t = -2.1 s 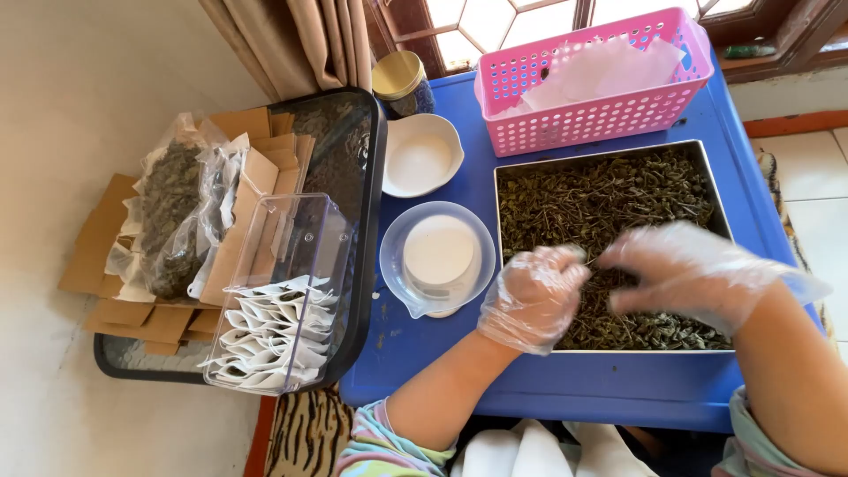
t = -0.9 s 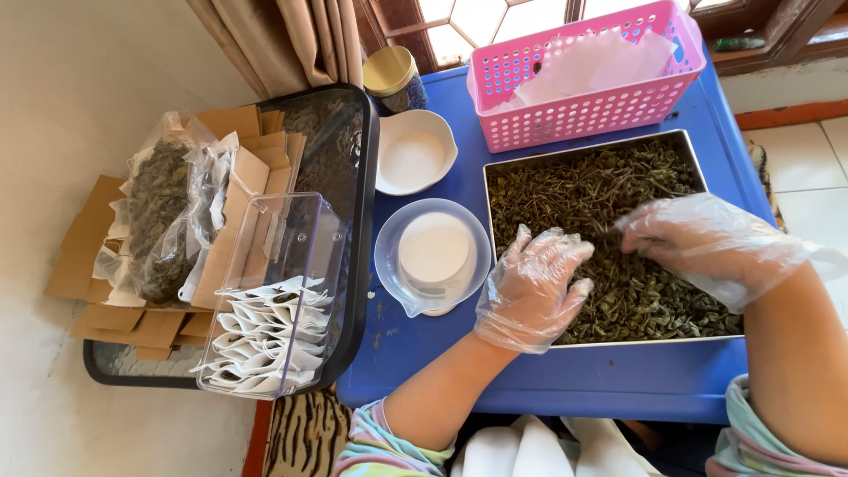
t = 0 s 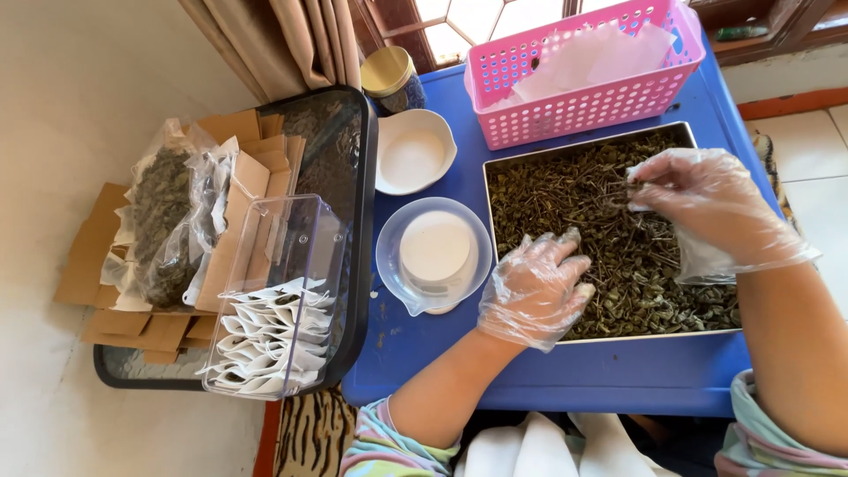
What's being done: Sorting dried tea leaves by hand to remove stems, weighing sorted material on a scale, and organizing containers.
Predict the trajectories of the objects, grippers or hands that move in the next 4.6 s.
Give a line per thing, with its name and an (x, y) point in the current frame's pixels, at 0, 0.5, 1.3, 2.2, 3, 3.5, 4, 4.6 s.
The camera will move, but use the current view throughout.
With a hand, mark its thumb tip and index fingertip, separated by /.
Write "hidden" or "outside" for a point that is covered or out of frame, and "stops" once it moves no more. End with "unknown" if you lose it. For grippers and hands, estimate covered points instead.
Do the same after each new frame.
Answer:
translucent plastic bowl: (433, 253) (433, 253) (433, 253) (433, 253) (399, 183) (417, 114) (469, 94) (433, 233)
small bunch of tea stems: (633, 188) (575, 236) (530, 219) hidden hidden (422, 168) stops
left hand: (584, 284)/(587, 261) (584, 269)/(564, 207) (532, 234)/(529, 210) (435, 145)/(425, 108) (430, 327)/(395, 285) (435, 311)/(405, 276) (453, 311)/(426, 267) (411, 244)/(401, 227)
right hand: (633, 197)/(630, 184) (597, 233)/(590, 225) (577, 253)/(570, 248) (580, 249)/(571, 237) (465, 199)/(456, 203) (455, 125)/(460, 123) (532, 138)/(530, 146) (472, 281)/(477, 278)

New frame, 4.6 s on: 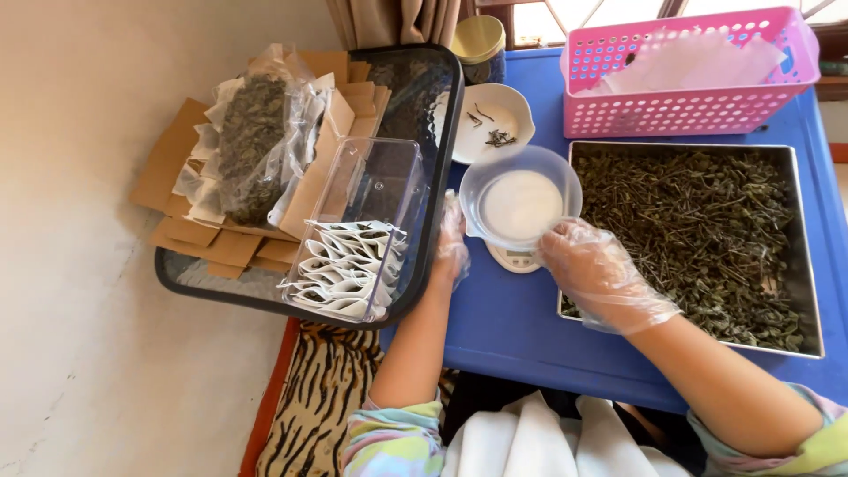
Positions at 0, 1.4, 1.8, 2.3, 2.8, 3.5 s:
white scalloped dish: (490, 125) (496, 100) (520, 100) (612, 105) (732, 264) (749, 257)
small bunch of tea stems: (498, 138) (484, 134) (496, 128) (575, 139) (674, 284) (687, 274)
left hand: (464, 214)/(455, 196) (517, 137)/(516, 151) (487, 137)/(488, 146) (492, 180)/(507, 146) (486, 157)/(489, 148) (555, 255)/(557, 196)
right hand: (542, 251)/(547, 250) (557, 117)/(560, 137) (545, 107)/(552, 91) (659, 115)/(659, 80) (783, 311)/(792, 277) (800, 285)/(811, 259)

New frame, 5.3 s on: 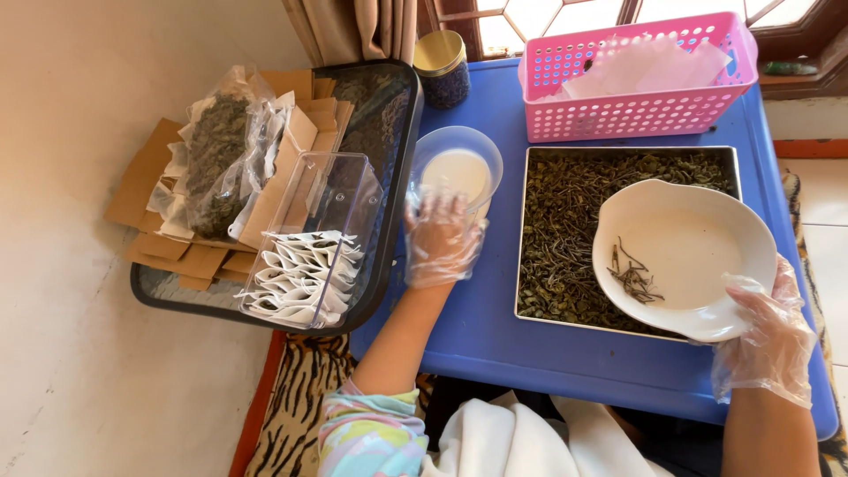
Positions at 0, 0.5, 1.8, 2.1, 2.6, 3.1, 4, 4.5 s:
translucent plastic bowl: (456, 168) (462, 149) stops
white scalloped dish: (684, 260) (680, 258) (676, 259) (699, 252) (589, 272) (468, 276) (475, 256) (475, 256)
white digital scale: (456, 188) (458, 186) (469, 171) stops
metal tray of dried tea leaves: (631, 241) (631, 241) (631, 241) (636, 237) (657, 230) stops
small bunch of tea stems: (633, 278) (629, 276) (626, 278) (644, 269) (547, 296) (443, 300) (453, 286) (460, 276)
left hand: (478, 220)/(462, 196) (460, 236)/(424, 197) (522, 192)/(516, 150) (568, 290)/(572, 253) (492, 283)/(499, 238) (431, 283)/(420, 263) (487, 284)/(471, 257) (601, 317)/(621, 303)
right hand: (732, 289)/(756, 248) (728, 289)/(750, 246) (729, 286)/(748, 245) (750, 281)/(771, 243) (640, 301)/(655, 247) (589, 330)/(575, 304) (629, 318)/(628, 304) (603, 250)/(584, 244)

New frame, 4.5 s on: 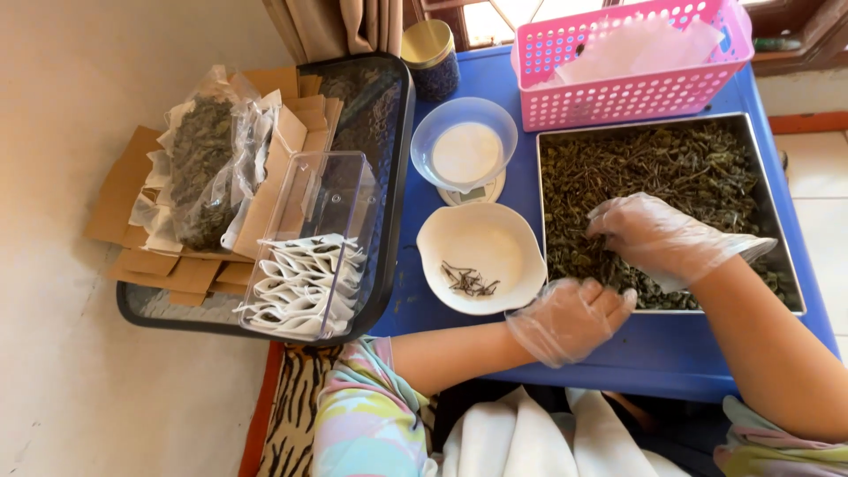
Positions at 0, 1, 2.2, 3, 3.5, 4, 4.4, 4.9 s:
small bunch of tea stems: hidden (619, 200) (622, 195) (641, 208) (635, 214) (483, 250) (452, 256) (452, 256)
left hand: (612, 307)/(632, 291) (612, 313)/(619, 295) (614, 327)/(616, 299) (614, 318)/(624, 294) (614, 309)/(622, 294) (630, 325)/(646, 286) (615, 320)/(647, 293) (615, 311)/(639, 292)
right hand: (607, 239)/(587, 233) (603, 206)/(589, 196) (628, 188)/(608, 183) (643, 191)/(637, 199) (643, 200)/(638, 206) (546, 242)/(525, 194) (601, 198)/(584, 192) (594, 189)/(592, 169)

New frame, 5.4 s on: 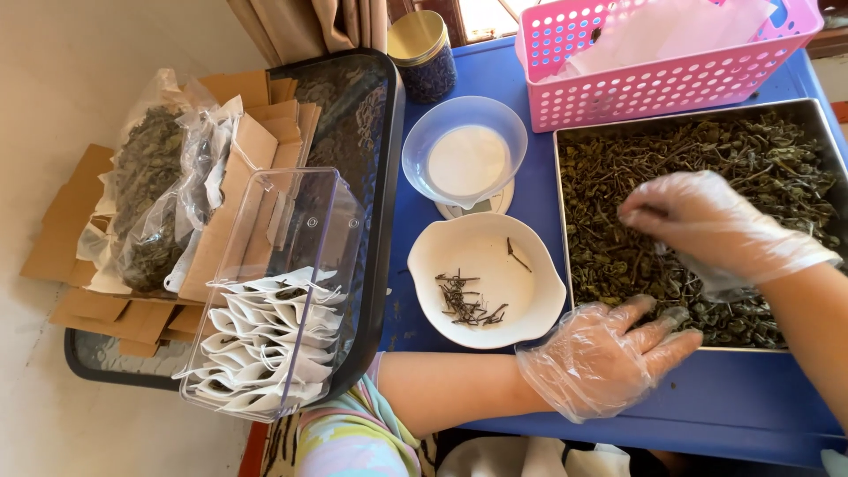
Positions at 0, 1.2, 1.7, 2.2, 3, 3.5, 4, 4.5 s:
right hand: (628, 218)/(623, 219) (648, 176)/(629, 176) (603, 234)/(586, 205) (620, 224)/(606, 212) (644, 188)/(631, 190) (648, 193)/(635, 181) (619, 268)/(635, 218) (643, 245)/(631, 230)

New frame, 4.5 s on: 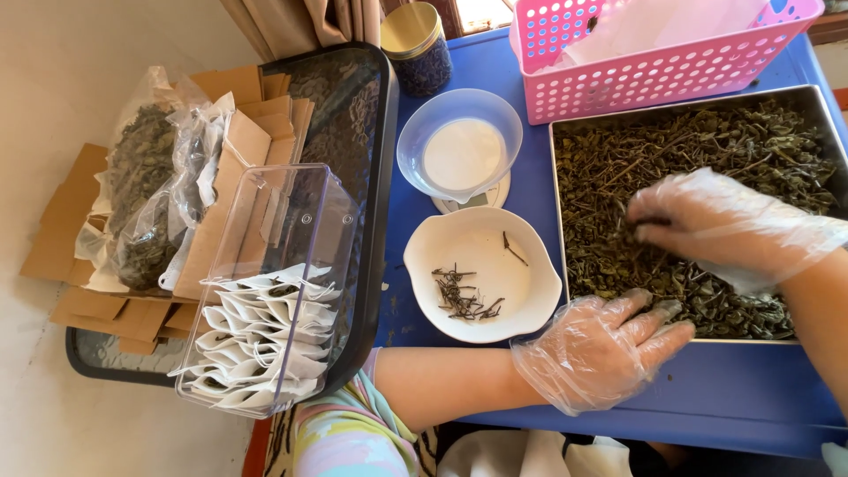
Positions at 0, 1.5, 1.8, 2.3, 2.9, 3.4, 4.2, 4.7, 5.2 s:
small bunch of tea stems: hidden (659, 181) (678, 188) (484, 266) stops
left hand: (660, 347)/(688, 329) (660, 349)/(688, 329) (662, 351)/(689, 329) (662, 346)/(691, 328) (681, 355)/(692, 313) (664, 362)/(691, 326) (669, 350)/(688, 325) (673, 357)/(703, 320) (668, 355)/(697, 324)
right hand: (640, 234)/(628, 220) (667, 192)/(644, 162) (657, 170)/(655, 167) (528, 246)/(502, 227) (543, 271)/(517, 269) (544, 242)/(543, 234) (550, 199)/(562, 211) (471, 271)/(465, 257) (493, 243)/(506, 260)

